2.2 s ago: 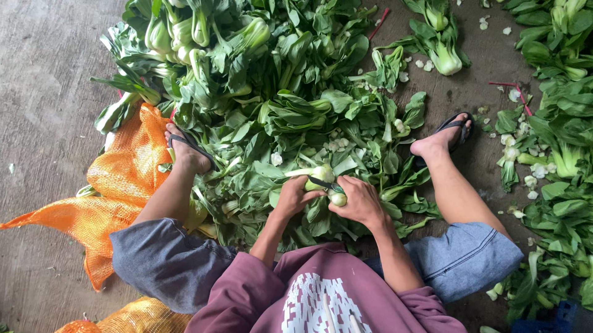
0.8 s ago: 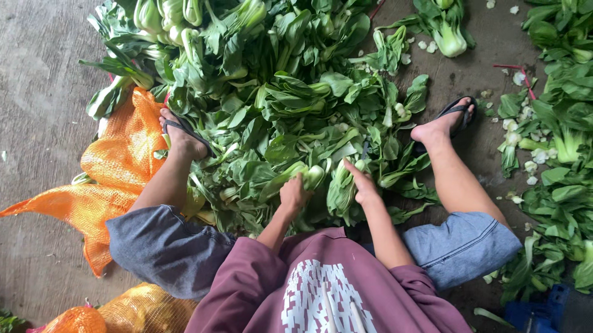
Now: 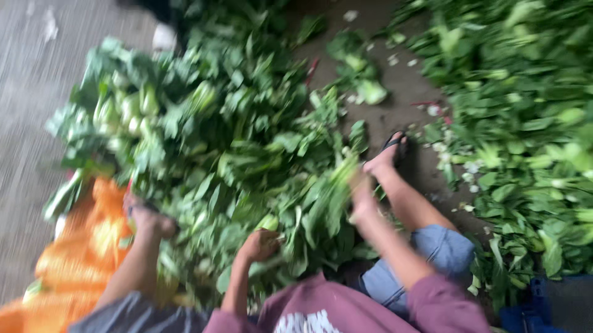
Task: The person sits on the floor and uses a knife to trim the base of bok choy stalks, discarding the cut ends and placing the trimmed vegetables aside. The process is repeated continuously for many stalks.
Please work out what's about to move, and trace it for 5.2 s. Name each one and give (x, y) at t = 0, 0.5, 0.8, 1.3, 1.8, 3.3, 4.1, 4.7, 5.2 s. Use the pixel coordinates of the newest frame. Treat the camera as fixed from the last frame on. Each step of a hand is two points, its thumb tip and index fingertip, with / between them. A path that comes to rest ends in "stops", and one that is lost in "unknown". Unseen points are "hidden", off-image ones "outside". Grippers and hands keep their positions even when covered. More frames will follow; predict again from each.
knife with teal handle: (333, 184) (358, 169) (287, 207) (302, 193) (316, 186) (294, 200) (332, 175) (304, 183) (329, 170)
bok choy with thick pale base: (267, 226) (265, 206) (265, 207) (280, 215) (305, 212) (303, 212) (327, 186) (301, 216) (319, 207)
pale-stemmed bok choy head: hidden hidden hidden hidden hidden (273, 198) (283, 210) (267, 207) (300, 195)
broad-leaved bok choy head: hidden hidden hidden hidden hidden (254, 198) (263, 202) (245, 204) (222, 205)
left hand: (282, 236)/(279, 226) (274, 218)/(260, 201) (283, 213)/(270, 198) (289, 225)/(287, 208) (271, 204)/(274, 204) (284, 216)/(268, 189) (285, 226)/(278, 200) (268, 210)/(260, 203) (244, 205)/(234, 204)
right hand: (361, 163)/(356, 161) (352, 156)/(350, 161) (299, 200)/(299, 202) (310, 187)/(319, 202) (304, 208)/(306, 194) (301, 221)/(299, 197) (318, 198)/(324, 175) (304, 222)/(292, 198) (320, 195)/(309, 180)

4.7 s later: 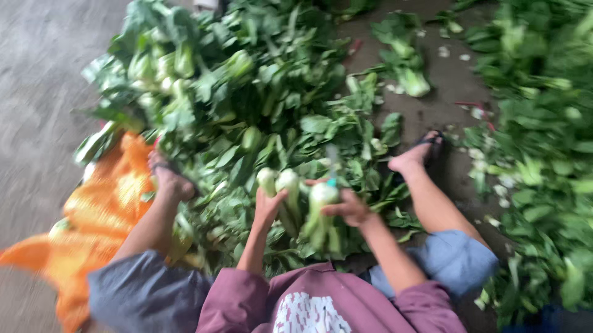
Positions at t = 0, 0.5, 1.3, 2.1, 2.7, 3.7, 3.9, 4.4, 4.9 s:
knife with teal handle: (332, 172) (359, 162) (540, 173) (316, 188) (339, 177) (298, 186) (295, 192) (346, 178) (391, 145)
bok choy with thick pale base: (322, 205) (341, 199) hidden hidden hidden hidden hidden hidden hidden
pale-stemmed bok choy head: (288, 189) (324, 183) hidden hidden hidden hidden hidden hidden hidden
broad-leaved bok choy head: (267, 182) (245, 180) (273, 176) (295, 193) (327, 199) (309, 199) (306, 206) (342, 188) (360, 179)
bok choy with round pale base: hidden hidden hidden hidden (290, 177) (283, 184) (289, 183) (289, 189) (362, 160)
left hand: (289, 192)/(281, 183) (266, 184)/(256, 181) (284, 179)/(275, 168) (304, 203)/(300, 194) (294, 173)/(299, 177) (299, 195)/(283, 175) (301, 197)/(284, 179) (300, 197)/(289, 179) (269, 179)/(271, 189)
right hand: (325, 212)/(316, 185) (346, 187)/(336, 169) (589, 169)/(574, 162) (318, 180)/(325, 193) (324, 194)/(324, 184) (305, 207)/(311, 187) (301, 211)/(308, 192) (331, 195)/(338, 183) (373, 164)/(359, 159)

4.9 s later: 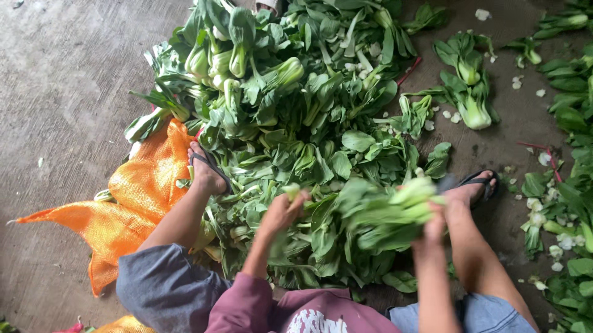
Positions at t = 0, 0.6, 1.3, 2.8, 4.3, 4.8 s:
knife with teal handle: (443, 187) (399, 206) (343, 213) (362, 213) (360, 211) (344, 241)
broad-leaved bok choy head: (400, 216) (393, 221) (349, 235) (363, 233) (346, 234) (328, 265)
bok choy with round pale base: (406, 195) (379, 206) hidden (353, 214) (339, 222) (326, 249)
slender bok choy head: (292, 192) (315, 168) (328, 209) (347, 232) (330, 218) (316, 246)
left hand: (302, 196)/(302, 206) (320, 175)/(309, 164) (327, 219)/(327, 200) (314, 186)/(313, 169) (300, 195)/(309, 195) (321, 199)/(311, 188)
right hand: (419, 204)/(403, 193) (378, 223)/(381, 200) (341, 241)/(350, 206) (346, 243)/(362, 203) (352, 232)/(333, 225) (335, 252)/(316, 246)

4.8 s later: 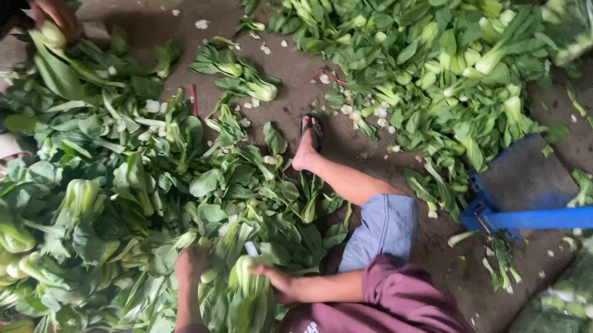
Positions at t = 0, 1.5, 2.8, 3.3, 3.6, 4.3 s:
knife with teal handle: (252, 252) (236, 238) (249, 205) (226, 232) (237, 211) (280, 133)
small bok choy head: (187, 240) (232, 236) (254, 211) (243, 231) (248, 213) (280, 183)
small bok choy head: hidden hidden (192, 222) (219, 227) (216, 238) (274, 165)
left hand: (212, 242)/(199, 242) (239, 241)/(235, 236) (197, 219)/(188, 210) (235, 231)/(218, 224) (230, 235)/(206, 230) (184, 212)/(186, 215)
right hand: (251, 267)/(238, 278) (240, 231)/(253, 224) (242, 222)/(250, 211) (238, 235)/(236, 223) (253, 213)/(254, 210) (277, 164)/(270, 159)

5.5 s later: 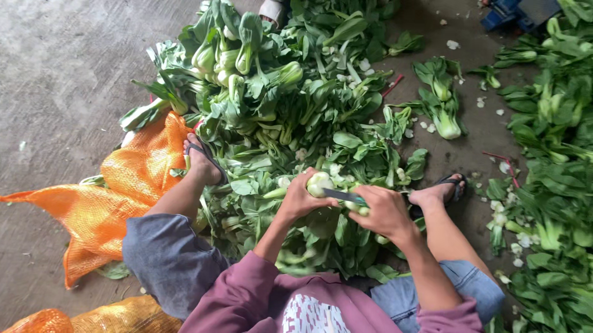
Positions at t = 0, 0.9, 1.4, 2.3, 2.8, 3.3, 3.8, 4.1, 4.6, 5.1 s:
knife with teal handle: (347, 197) (391, 187) (363, 202) (576, 154) (362, 154) (338, 124) (333, 120) (332, 121) (345, 205) (343, 246)
small bok choy head: (360, 210) (385, 194) (358, 209) hidden hidden hidden hidden hidden hidden hidden
small bok choy head: (351, 204) (376, 190) (349, 204) hidden hidden hidden hidden hidden hidden hidden
plump bok choy head: (320, 184) (328, 193) (335, 205) hidden hidden hidden hidden hidden hidden hidden
loose bunch of bok choy: hidden hidden hidden hidden hidden (306, 109) (321, 101) (324, 101) (335, 158) (296, 193)
left hand: (337, 203)/(326, 178) (329, 199)/(333, 184) (314, 197)/(315, 196) (304, 181)/(296, 175) (234, 106)/(222, 110) (223, 91)/(207, 89) (333, 96)/(306, 72) (331, 106)/(315, 88) (345, 186)/(341, 160) (312, 212)/(308, 185)
right hand: (352, 212)/(356, 195) (364, 201)/(369, 188) (342, 220)/(344, 201) outside (351, 156)/(343, 152) (324, 118)/(323, 114) (326, 107)/(314, 105) (326, 111)/(315, 104) (340, 193)/(332, 182) (333, 232)/(332, 227)

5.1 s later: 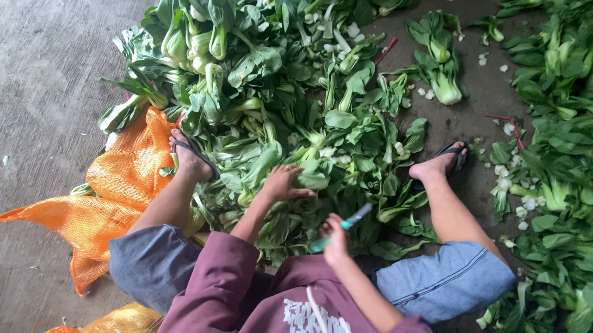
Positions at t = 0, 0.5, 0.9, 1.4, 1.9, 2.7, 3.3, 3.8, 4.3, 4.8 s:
knife with teal handle: (343, 227) (371, 204) (370, 202) (375, 195) (370, 189) (397, 203) (423, 191) (351, 195) (393, 184) (457, 201)
loose bunch of bok choy: (289, 180) (281, 191) (285, 178) (285, 178) (285, 178) (285, 178) (285, 178) (285, 178) (285, 178) hidden
long-stemmed bok choy head: hidden hidden (264, 121) (281, 122) (354, 177) (378, 193) (404, 204) (357, 208) (379, 202) (410, 221)
small green bok choy head: hidden hidden hidden hidden hidden hidden (326, 181) (341, 189) (365, 194) (408, 205)
left hand: (308, 196)/(302, 168) (273, 162)/(284, 163) (277, 118)/(258, 120) (282, 131)/(281, 113) (360, 193)/(354, 166) (372, 198)/(376, 180) (330, 191)/(319, 171) (352, 201)/(345, 183) (351, 188)/(351, 182) (324, 157)/(323, 149)
right hand: (331, 214)/(330, 209) (361, 191)/(359, 187) (366, 191)/(360, 193) (368, 191)/(360, 191) (389, 187)/(389, 190) (401, 196)/(384, 197) (388, 205)/(398, 197) (350, 213)/(361, 197) (368, 206)/(370, 191) (429, 210)/(429, 197)

